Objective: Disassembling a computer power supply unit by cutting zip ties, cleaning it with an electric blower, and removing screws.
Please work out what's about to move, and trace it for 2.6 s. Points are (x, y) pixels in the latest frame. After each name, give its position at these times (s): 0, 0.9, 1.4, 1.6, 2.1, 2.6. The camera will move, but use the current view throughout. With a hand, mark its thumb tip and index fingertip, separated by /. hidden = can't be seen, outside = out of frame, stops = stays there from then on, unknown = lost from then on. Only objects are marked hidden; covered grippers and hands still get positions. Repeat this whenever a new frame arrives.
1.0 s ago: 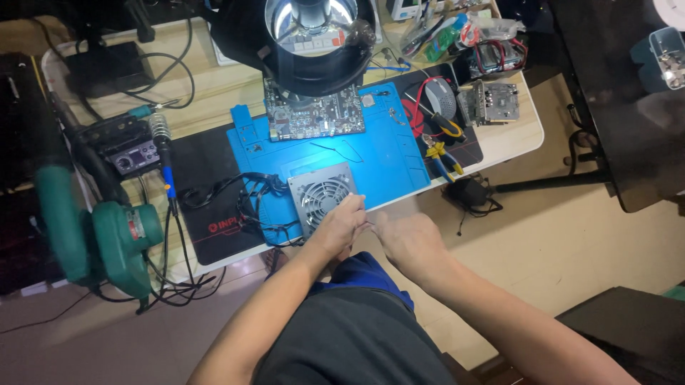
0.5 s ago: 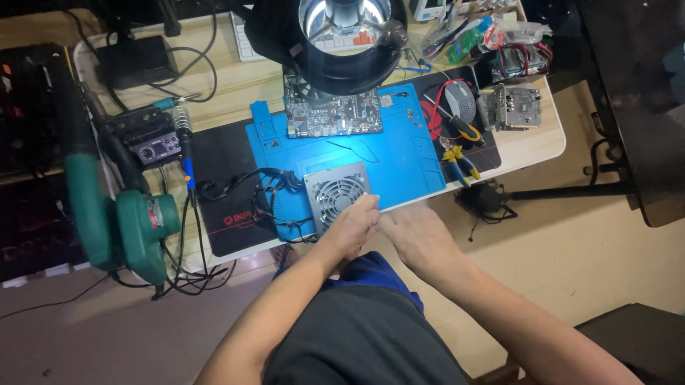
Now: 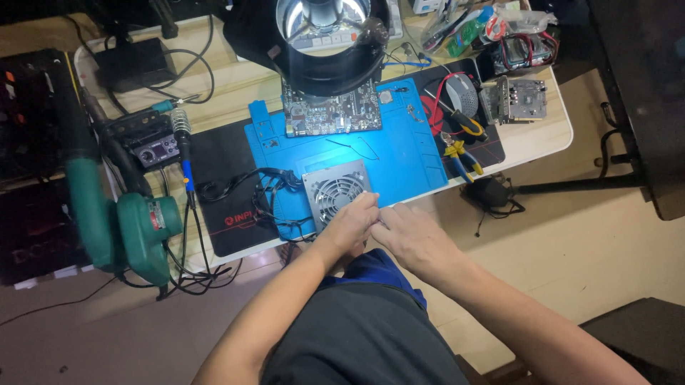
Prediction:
small dark screwdriver: (381, 212) (381, 209) (381, 209) (381, 209) (381, 210) (395, 209)
left hand: (386, 229)/(370, 224) (383, 226)/(370, 220) (381, 221)/(373, 216) (379, 220)/(370, 220) (373, 219)/(372, 214) (331, 110)/(317, 63)
right hand: (381, 230)/(381, 229) (384, 230)/(387, 226) (378, 224)/(378, 224) (391, 224)/(397, 228) (383, 225)/(391, 228) (395, 237)/(395, 241)

